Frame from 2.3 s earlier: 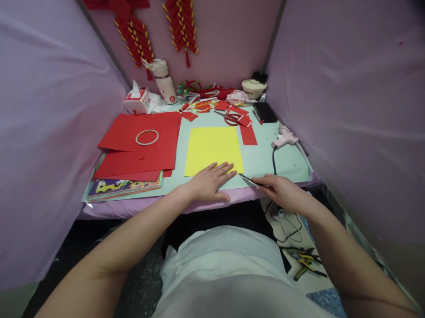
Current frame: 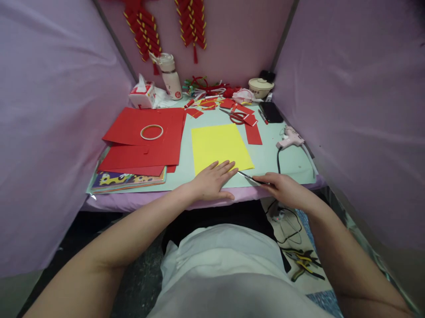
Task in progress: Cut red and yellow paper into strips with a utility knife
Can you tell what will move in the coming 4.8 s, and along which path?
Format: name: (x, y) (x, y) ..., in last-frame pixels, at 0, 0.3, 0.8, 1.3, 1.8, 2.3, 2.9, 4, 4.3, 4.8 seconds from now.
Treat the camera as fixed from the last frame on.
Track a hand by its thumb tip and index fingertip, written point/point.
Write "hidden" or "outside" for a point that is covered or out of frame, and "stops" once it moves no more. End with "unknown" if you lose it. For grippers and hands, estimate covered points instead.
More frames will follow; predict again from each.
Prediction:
left hand: (235, 199)/(238, 170) (229, 201)/(234, 171) (229, 201)/(234, 171) (228, 201)/(233, 170) (228, 181)/(234, 177) (230, 183)/(237, 173) (230, 183)/(238, 169) (231, 186)/(240, 169) (224, 190)/(235, 170) (221, 193)/(231, 172)
right hand: (261, 185)/(249, 180) (261, 185)/(250, 179) (257, 185)/(245, 181) (255, 183)/(244, 176) (261, 185)/(251, 177) (255, 182)/(244, 175) (255, 181)/(242, 175) (253, 183)/(240, 178) stops

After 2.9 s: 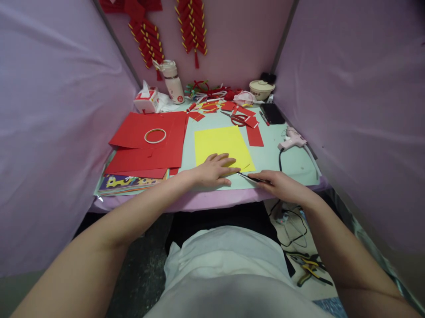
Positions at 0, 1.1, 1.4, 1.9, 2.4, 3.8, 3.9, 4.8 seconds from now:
slim utility knife: (252, 178) (247, 180) (247, 180) (246, 180) (245, 182) (240, 182) (239, 182) (234, 181)
left hand: (232, 184)/(240, 170) (233, 187)/(241, 170) (225, 191)/(236, 171) (223, 195)/(232, 173) (223, 195)/(232, 173) (216, 201)/(225, 173) (214, 201)/(222, 173) (211, 202)/(218, 175)
right hand: (256, 183)/(244, 177) (255, 184)/(242, 180) (255, 185)/(243, 179) (254, 184)/(242, 179) (254, 186)/(240, 181) (247, 186)/(234, 182) (246, 185)/(233, 181) (240, 184)/(228, 182)

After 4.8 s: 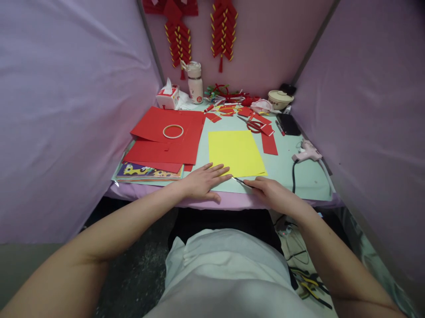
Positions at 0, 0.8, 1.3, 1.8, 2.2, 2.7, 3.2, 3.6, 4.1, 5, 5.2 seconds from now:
slim utility knife: (247, 185) (251, 182) (249, 182) (247, 182) (246, 181) (244, 183) (241, 183) (241, 182) (236, 180) (235, 183) (234, 185)
right hand: (254, 188)/(241, 184) (258, 187)/(247, 180) (255, 186)/(244, 181) (256, 186)/(244, 181) (254, 186)/(243, 179) (251, 186)/(239, 182) (247, 186)/(237, 182) (249, 187)/(237, 183) (242, 183)/(231, 180) (241, 186)/(230, 183) (243, 189)/(230, 185)

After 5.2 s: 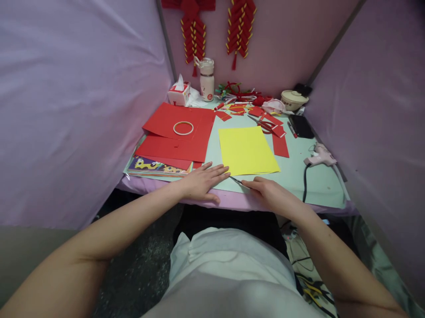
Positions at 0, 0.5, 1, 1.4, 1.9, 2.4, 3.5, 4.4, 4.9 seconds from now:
slim utility knife: (244, 185) (241, 186) (273, 185) (290, 178) (272, 169) (277, 161) (282, 148) stops
thin yellow paper strip: hidden hidden (242, 176) (251, 175) (247, 87) hidden hidden hidden hidden
left hand: (221, 201)/(232, 175) (221, 201)/(231, 175) (225, 181)/(228, 169) (227, 168)/(227, 172) (239, 89)/(237, 91) unknown
right hand: (252, 189)/(239, 185) (252, 193)/(239, 186) (284, 195)/(273, 185) (298, 190)/(290, 178) (278, 177)/(269, 168) (281, 168)/(275, 159) (268, 180)/(267, 180) (263, 176)/(263, 179) (263, 175)/(264, 179)

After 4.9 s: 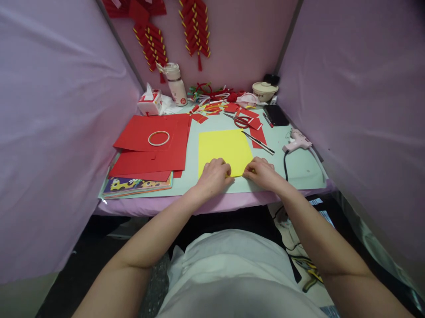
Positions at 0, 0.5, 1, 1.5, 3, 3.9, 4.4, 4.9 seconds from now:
left hand: (230, 177)/(228, 177) (235, 173)/(232, 176) (235, 173)/(231, 176) (243, 174)/(232, 175) (251, 172)/(233, 170) stops
right hand: (244, 173)/(246, 176) (246, 174)/(248, 177) (249, 172)/(249, 176) (249, 171)/(251, 177) (256, 173)/(259, 177) (257, 173)/(259, 176) (259, 171)/(262, 175) (255, 173)/(262, 175)

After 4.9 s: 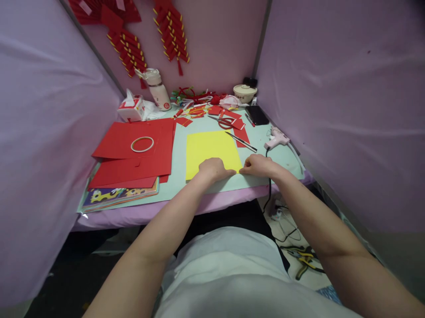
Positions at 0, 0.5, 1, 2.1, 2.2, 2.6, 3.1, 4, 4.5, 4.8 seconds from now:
right hand: (240, 171)/(247, 173) (243, 171)/(247, 172) (246, 168)/(243, 168) (244, 177)/(237, 174) (244, 178)/(237, 174) (249, 176)/(242, 171) (248, 178)/(240, 173) (248, 179)/(239, 171) (241, 182)/(234, 174) (242, 182)/(234, 175)

